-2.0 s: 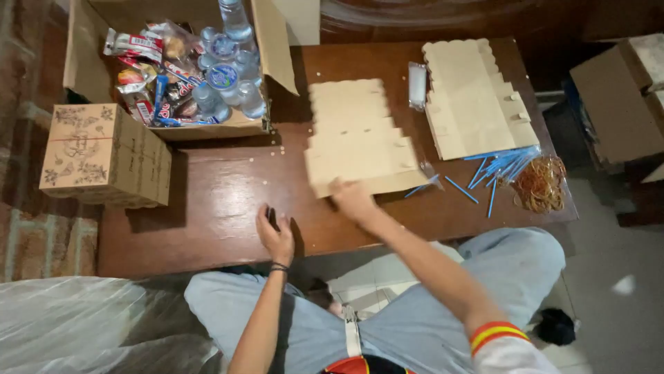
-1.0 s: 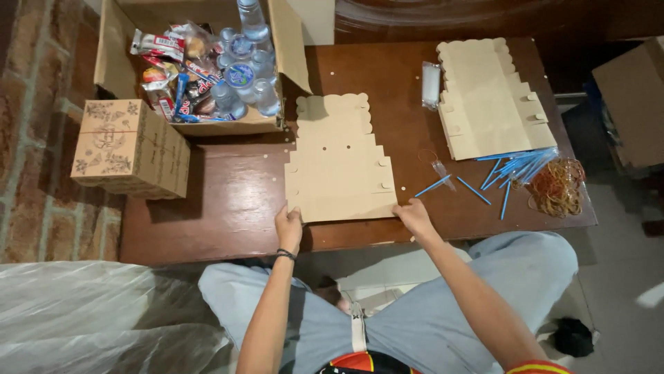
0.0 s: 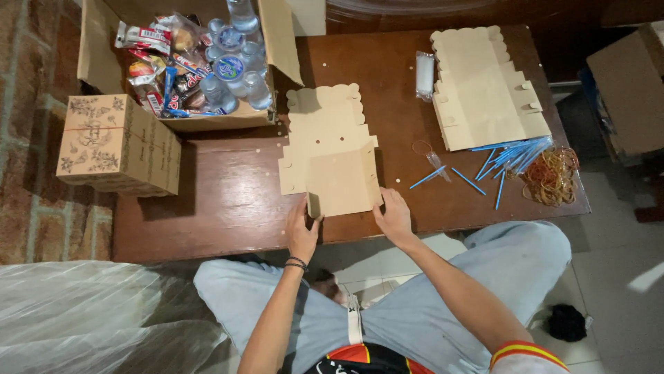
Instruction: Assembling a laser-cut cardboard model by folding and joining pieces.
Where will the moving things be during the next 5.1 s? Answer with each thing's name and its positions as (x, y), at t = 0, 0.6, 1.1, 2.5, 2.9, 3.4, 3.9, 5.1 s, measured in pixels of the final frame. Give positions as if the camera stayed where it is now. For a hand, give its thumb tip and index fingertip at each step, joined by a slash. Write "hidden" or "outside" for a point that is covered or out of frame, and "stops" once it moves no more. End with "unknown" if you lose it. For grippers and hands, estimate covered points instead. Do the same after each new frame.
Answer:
left hand: (321, 218)/(307, 198) (318, 221)/(308, 191) (324, 221)/(313, 191) (312, 195)/(314, 191) (311, 206)/(312, 188) (314, 218)/(311, 187) (313, 217)/(312, 192) (311, 193)/(293, 184)
right hand: (376, 205)/(377, 191) (363, 213)/(367, 188) (360, 218)/(362, 186) (361, 189)/(362, 183) (362, 196)/(362, 184) (362, 207)/(362, 183) (364, 206)/(388, 170) (363, 203)/(397, 172)

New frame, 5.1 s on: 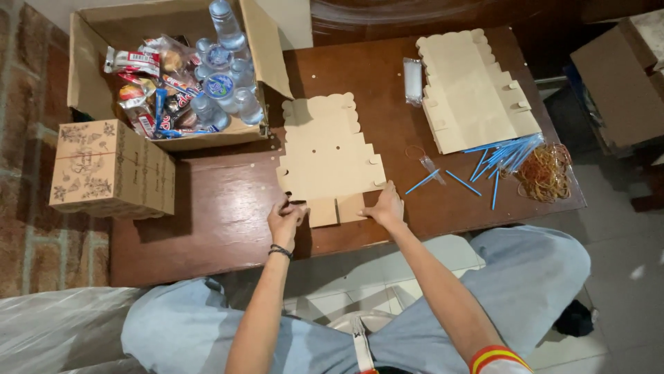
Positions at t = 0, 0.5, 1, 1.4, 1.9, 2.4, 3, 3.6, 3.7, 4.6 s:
left hand: (307, 207)/(288, 200) (302, 206)/(266, 200) (306, 203)/(293, 198) (307, 207)/(296, 201) (310, 204)/(293, 200) (316, 206)/(303, 204) (313, 215)/(297, 199) (317, 215)/(299, 186) (319, 215)/(301, 180) (309, 210)/(304, 166)
right hand: (359, 214)/(391, 181) (360, 215)/(384, 180) (363, 193)/(383, 180) (362, 185)/(369, 179) (368, 176)/(366, 177) (363, 181)/(374, 172) (359, 197)/(368, 186) (355, 197)/(362, 170) (356, 197)/(362, 170) (357, 201)/(353, 157)

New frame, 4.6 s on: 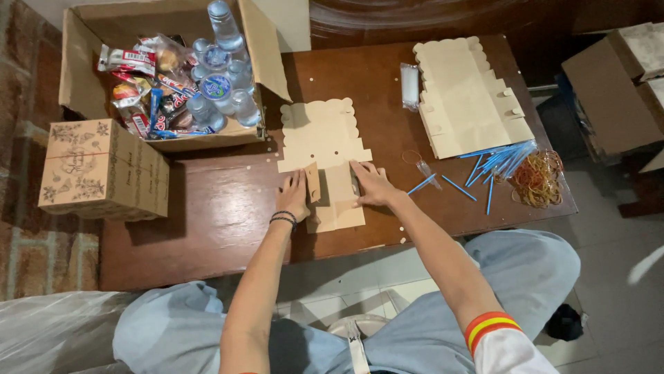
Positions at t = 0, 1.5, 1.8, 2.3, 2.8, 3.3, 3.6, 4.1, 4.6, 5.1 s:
scalloped cardboard box blank: (326, 163) (328, 166) (325, 172) (325, 175) (323, 176) (328, 187) (327, 189) (326, 188) (332, 184) (331, 184)
left hand: (307, 216)/(303, 171) (318, 220)/(312, 202) (318, 227)/(312, 211) (322, 233)/(301, 210) (302, 202)/(305, 205) (311, 213)/(302, 207) (303, 216)/(284, 197) (310, 215)/(298, 187) (312, 205)/(305, 172) (310, 203)/(306, 169)
right hand: (355, 207)/(352, 163) (356, 211)/(355, 193) (357, 217)/(353, 201) (356, 215)/(371, 195) (350, 208)/(355, 203) (351, 208)/(359, 189) (354, 206)/(365, 182) (349, 207)/(352, 177) (348, 208)/(351, 161) (344, 209)/(350, 161)

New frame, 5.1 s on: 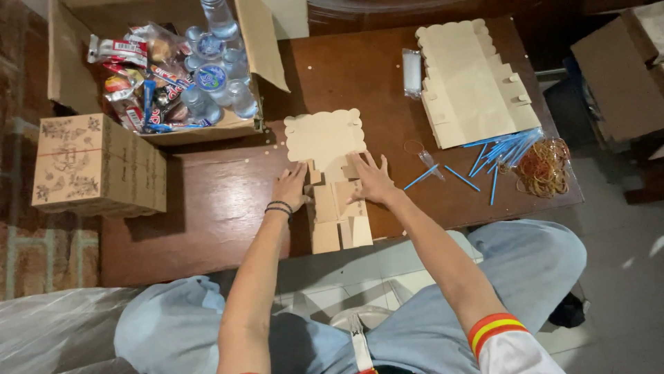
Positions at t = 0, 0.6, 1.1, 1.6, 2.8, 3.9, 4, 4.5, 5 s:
scalloped cardboard box blank: (332, 179) (332, 183) (330, 194) stops
left hand: (310, 198)/(306, 163) (311, 205)/(309, 184) (309, 195)/(306, 191) (305, 194)/(283, 177) (311, 189)/(289, 170) (302, 175)/(302, 139) (300, 174)/(301, 138) (307, 180)/(300, 151) (308, 185)/(304, 169)
right hand: (345, 204)/(351, 154) (347, 208)/(354, 172) (356, 189)/(354, 177) (350, 185)/(375, 158) (350, 183)/(357, 157) (349, 182)/(345, 131) (349, 181)/(345, 129) (347, 179)/(347, 148) (350, 179)/(350, 164)

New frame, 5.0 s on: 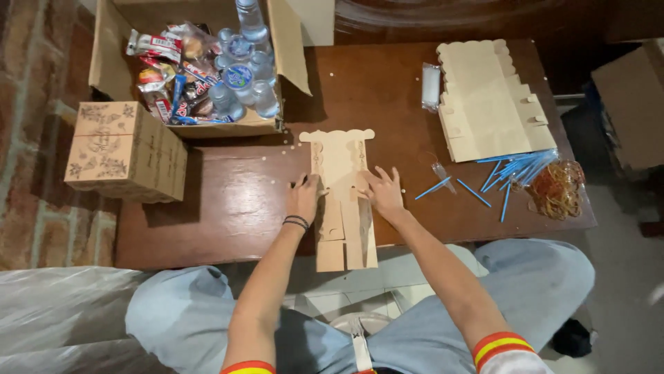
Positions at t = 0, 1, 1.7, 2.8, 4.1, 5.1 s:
left hand: (320, 192)/(318, 176) (318, 261)/(330, 247) (316, 247)/(316, 238) (316, 254)/(325, 229) (323, 229)/(313, 230) (314, 229)/(320, 216)
right hand: (362, 189)/(363, 175) (374, 255)/(371, 249) (362, 259)/(354, 248) (370, 260)/(361, 228) (366, 229)/(377, 236) (314, 263)/(314, 239)

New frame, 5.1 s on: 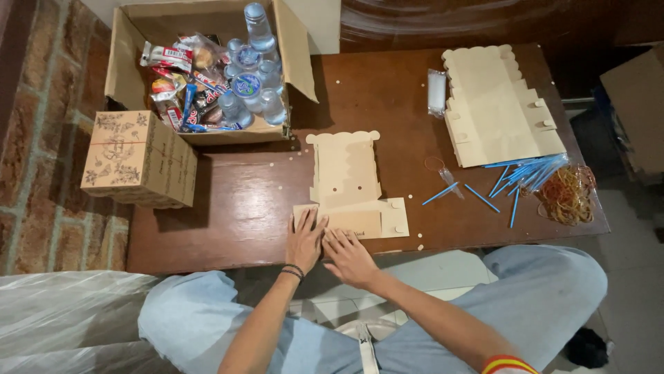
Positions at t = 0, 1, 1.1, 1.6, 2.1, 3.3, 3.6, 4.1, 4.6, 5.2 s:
scalloped cardboard box blank: (348, 190) (349, 188) (349, 187) (351, 186) (351, 185) (349, 183) (350, 183) (351, 184) (353, 228) (350, 231)
left hand: (323, 233)/(328, 219) (332, 233)/(330, 216) (334, 232)/(331, 215) (334, 232)/(332, 217) (335, 230)/(333, 216) (334, 228)/(333, 216) (335, 228)/(334, 215) (335, 226)/(333, 214) (322, 233)/(323, 216) (325, 231)/(326, 214)
right hand: (324, 266)/(322, 242) (371, 258)/(375, 232) (375, 257)/(383, 231) (338, 211)/(345, 184) (346, 189)/(367, 165) (371, 165)/(388, 140) (376, 164)/(386, 149) (381, 171)/(389, 174) (382, 225)/(377, 217) (381, 221)/(381, 205)

